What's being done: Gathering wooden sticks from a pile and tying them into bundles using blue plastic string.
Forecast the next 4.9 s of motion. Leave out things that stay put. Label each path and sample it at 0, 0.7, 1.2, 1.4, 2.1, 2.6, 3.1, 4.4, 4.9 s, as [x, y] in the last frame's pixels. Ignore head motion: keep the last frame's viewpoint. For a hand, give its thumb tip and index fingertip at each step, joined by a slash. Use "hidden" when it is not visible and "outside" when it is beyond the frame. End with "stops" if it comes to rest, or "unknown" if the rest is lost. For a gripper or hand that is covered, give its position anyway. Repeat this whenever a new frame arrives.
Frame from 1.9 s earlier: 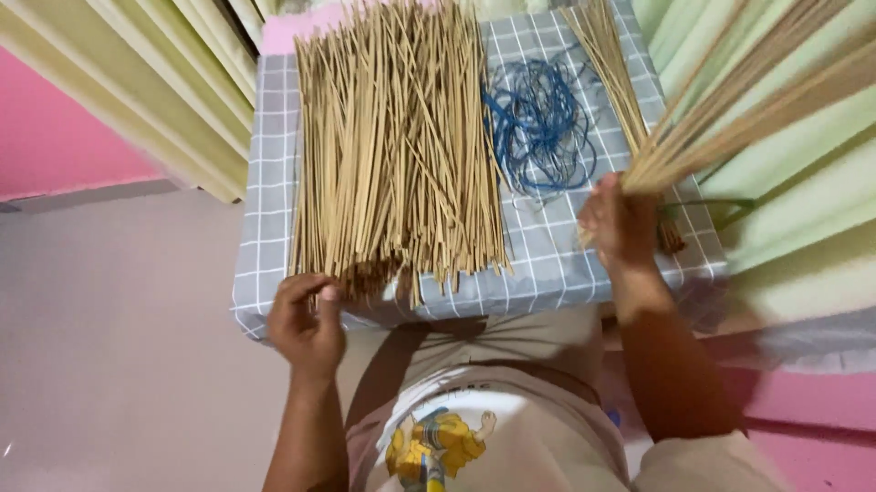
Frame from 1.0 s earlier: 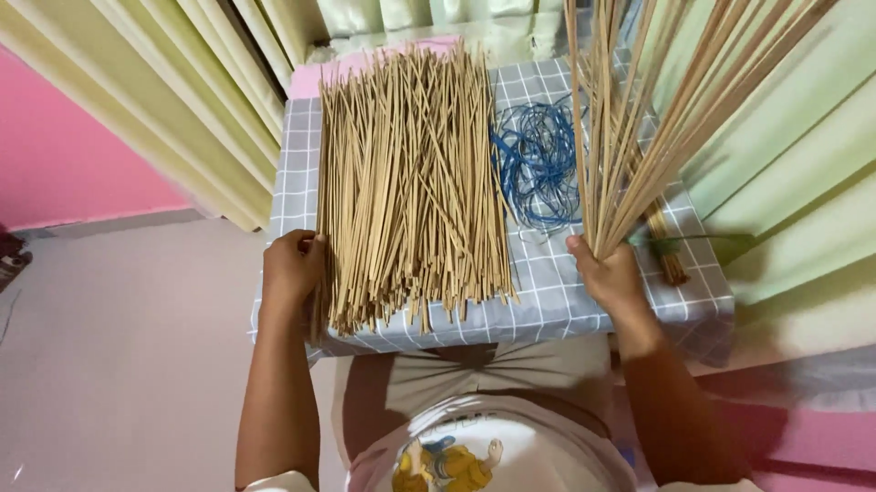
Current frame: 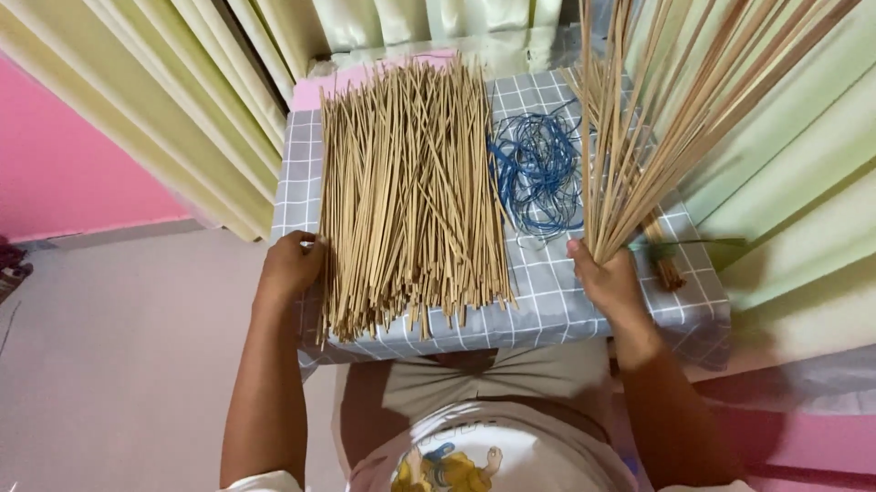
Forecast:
large bundle of wooden sticks: [660, 130] [653, 132] [658, 134] [659, 135] [664, 147] [662, 132] [634, 107] [536, 142] [572, 148]
small handful of wooden sticks: hidden [310, 195] [304, 193] [302, 191] [172, 140] [205, 145] [359, 147] [433, 176] [423, 175]
left hand: [321, 247]/[314, 244] [335, 247]/[326, 252] [317, 239]/[310, 243] [314, 239]/[308, 245] [239, 187]/[237, 175] [248, 214]/[262, 210] [379, 235]/[388, 234] [445, 268]/[446, 282] [445, 266]/[448, 273]
right hand: [571, 239]/[573, 270] [574, 241]/[566, 260] [571, 243]/[566, 270] [573, 244]/[568, 269] [576, 242]/[569, 264] [578, 239]/[571, 259] [540, 215]/[530, 217] [452, 241]/[456, 247] [480, 231]/[468, 235]

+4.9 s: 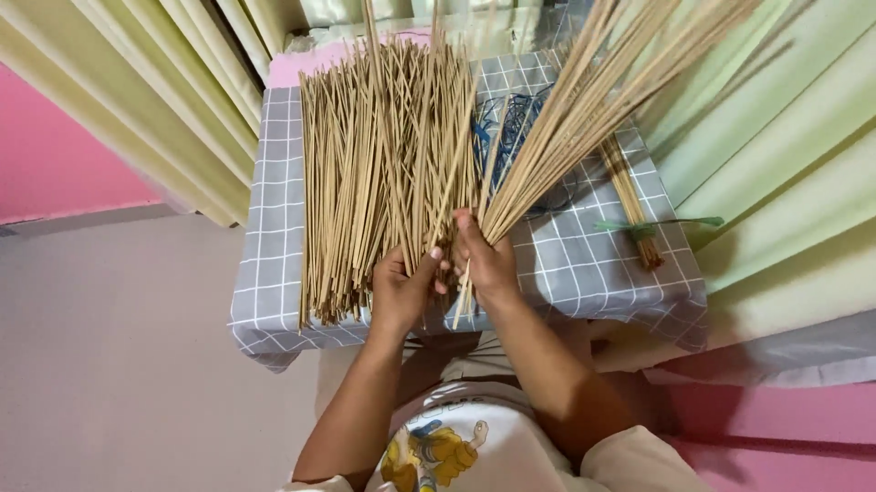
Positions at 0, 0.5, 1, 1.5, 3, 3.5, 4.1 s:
large bundle of wooden sticks: [561, 130] [561, 132] [554, 129] [578, 135] [588, 147] [624, 136] [703, 140]
small handful of wooden sticks: [411, 157] [413, 166] [430, 164] [421, 163] hidden hidden hidden
left hand: [434, 250]/[436, 258] [435, 251]/[437, 264] [434, 253]/[443, 276] [432, 257]/[442, 271] [440, 273]/[435, 313] [459, 282]/[465, 301] [292, 243]/[292, 250]
right hand: [469, 214]/[456, 219] [460, 219]/[459, 220] [463, 225]/[455, 232] [460, 226]/[451, 239] [481, 224]/[473, 239] [499, 204]/[490, 218] [598, 194]/[579, 203]

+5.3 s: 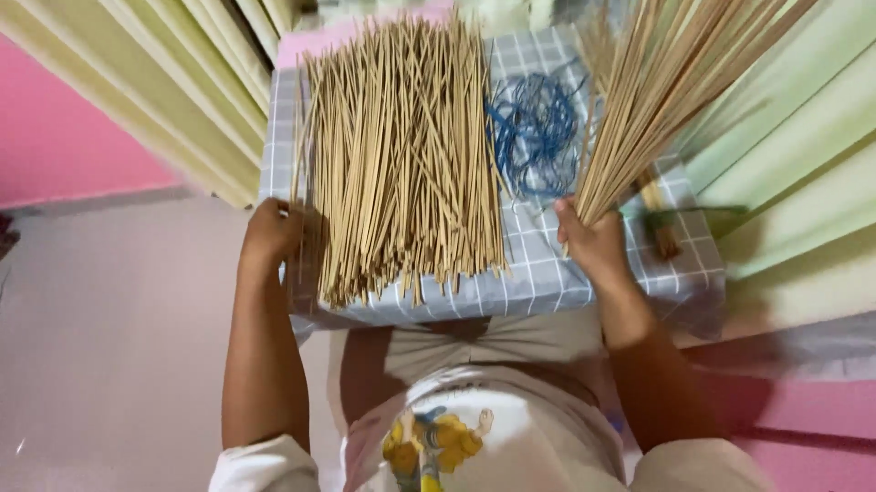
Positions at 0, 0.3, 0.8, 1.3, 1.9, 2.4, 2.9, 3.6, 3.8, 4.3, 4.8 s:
large bundle of wooden sticks: [650, 102] [647, 104] [605, 88] [510, 128] [528, 114] [551, 118] [557, 122] [537, 116] [538, 121] [567, 107] [574, 101]
small handful of wooden sticks: [297, 157] [272, 144] [340, 130] [383, 131] [406, 117] [369, 114] [392, 126] [438, 138] [437, 142] [456, 151] [431, 147]
left hand: [299, 218]/[293, 212] [271, 203]/[286, 207] [356, 199]/[367, 185] [416, 191]/[422, 168] [437, 217]/[440, 199] [412, 209]/[421, 205] [404, 221]/[413, 216] [451, 241]/[446, 231] [447, 247]/[445, 237] [451, 254]/[450, 237] [438, 246]/[446, 231]
right hand: [560, 203]/[555, 219] [562, 201]/[557, 211] [521, 191]/[519, 206] [439, 243]/[443, 246] [432, 239]/[437, 231] [451, 239]/[447, 229] [460, 234]/[460, 220] [456, 227]/[456, 219] [453, 229]/[453, 227] [465, 215]/[461, 212] [479, 220]/[477, 225]

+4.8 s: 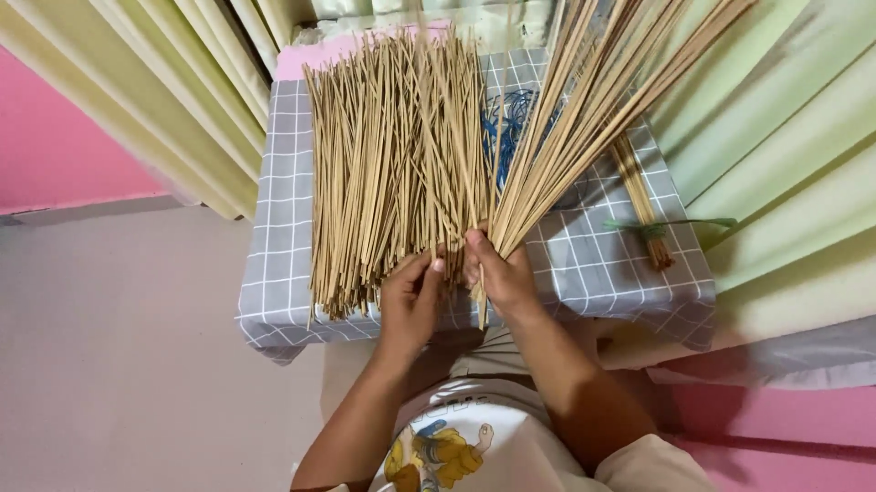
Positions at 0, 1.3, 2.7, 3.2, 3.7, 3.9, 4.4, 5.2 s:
large bundle of wooden sticks: [568, 130] [680, 150] [700, 130] [542, 149] [568, 142] [581, 138] [619, 111] [540, 154]
few thin wooden sticks: hidden hidden [324, 154] [448, 178] [457, 185] [451, 183] [450, 161] [422, 216]
left hand: [439, 265]/[447, 251] [321, 241]/[313, 241] [315, 228]/[335, 230] [449, 247]/[454, 246] [447, 262]/[452, 258] [442, 261]/[445, 257] [441, 250]/[460, 263] [444, 256]/[447, 245]
right hand: [479, 240]/[476, 245] [559, 218]/[563, 230] [577, 208]/[572, 219] [463, 262]/[456, 257] [470, 243]/[467, 240] [477, 239]/[473, 238] [481, 227]/[472, 252] [440, 287]/[447, 280]

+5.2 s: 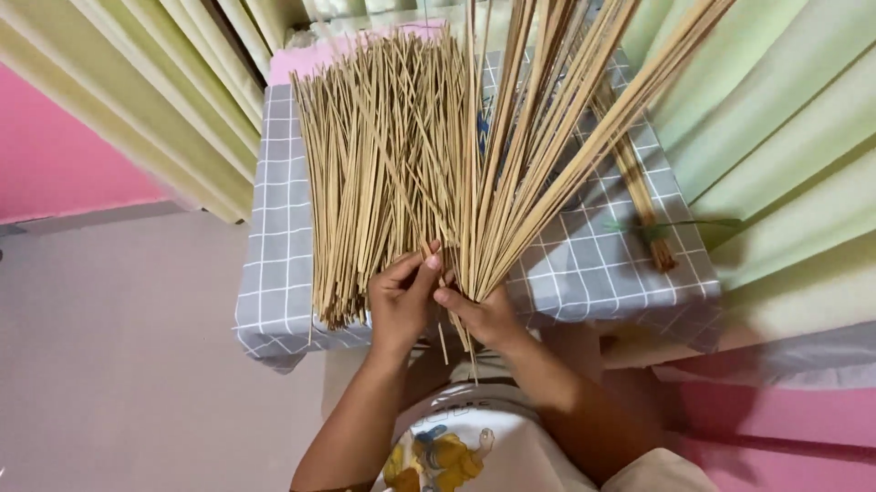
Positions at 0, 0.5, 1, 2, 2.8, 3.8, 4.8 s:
large bundle of wooden sticks: [534, 150] [531, 147] [549, 156] [314, 141] [226, 261] [220, 280] [225, 260]
left hand: [438, 258]/[440, 247] [437, 249]/[452, 232] [460, 262]/[464, 235] [473, 276]/[444, 217] [303, 250]/[328, 271] [396, 287]/[392, 307] [382, 273]/[377, 290]
right hand: [435, 289]/[443, 282] [452, 267]/[451, 261] [463, 270]/[463, 273] [456, 264]/[469, 252] [443, 301]/[450, 231] [430, 324]/[433, 270] [418, 320]/[430, 289]

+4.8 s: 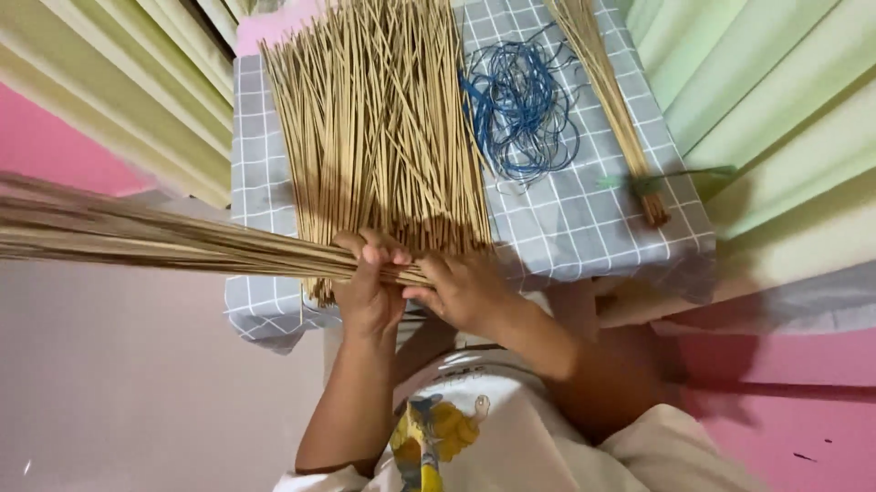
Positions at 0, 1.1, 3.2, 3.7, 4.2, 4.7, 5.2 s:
large bundle of wooden sticks: [199, 243] [200, 307] [192, 281] [206, 130] [290, 48] [244, 44] [181, 104]
length of blue plastic string: hidden hidden hidden hidden outside outside [863, 31]
left hand: [366, 247]/[363, 264] [410, 269]/[408, 242] [302, 223]/[277, 232] [368, 94]/[316, 41] [400, 14]/[363, 0] outside/[326, 21] [256, 10]/[260, 32]
right hand: [408, 292]/[418, 259] [439, 287]/[428, 274] unknown

